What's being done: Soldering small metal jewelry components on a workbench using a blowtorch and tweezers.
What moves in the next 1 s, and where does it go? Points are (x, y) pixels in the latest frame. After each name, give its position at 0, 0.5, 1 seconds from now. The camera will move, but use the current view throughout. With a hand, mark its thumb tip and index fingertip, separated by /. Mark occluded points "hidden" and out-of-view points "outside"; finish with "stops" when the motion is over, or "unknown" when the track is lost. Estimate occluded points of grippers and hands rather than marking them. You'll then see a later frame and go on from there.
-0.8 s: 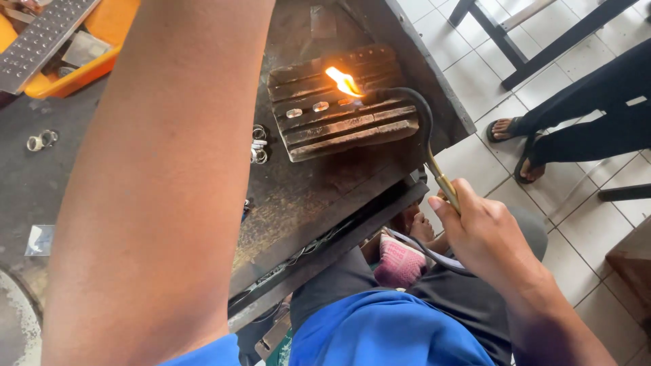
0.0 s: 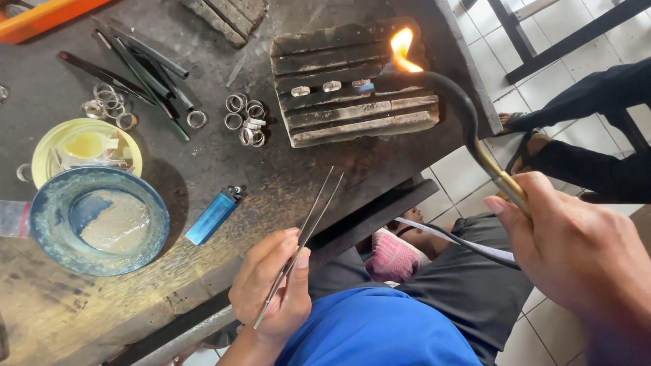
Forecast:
right hand: (497, 207)/(523, 201) (493, 207)/(513, 197) (482, 217)/(497, 216)

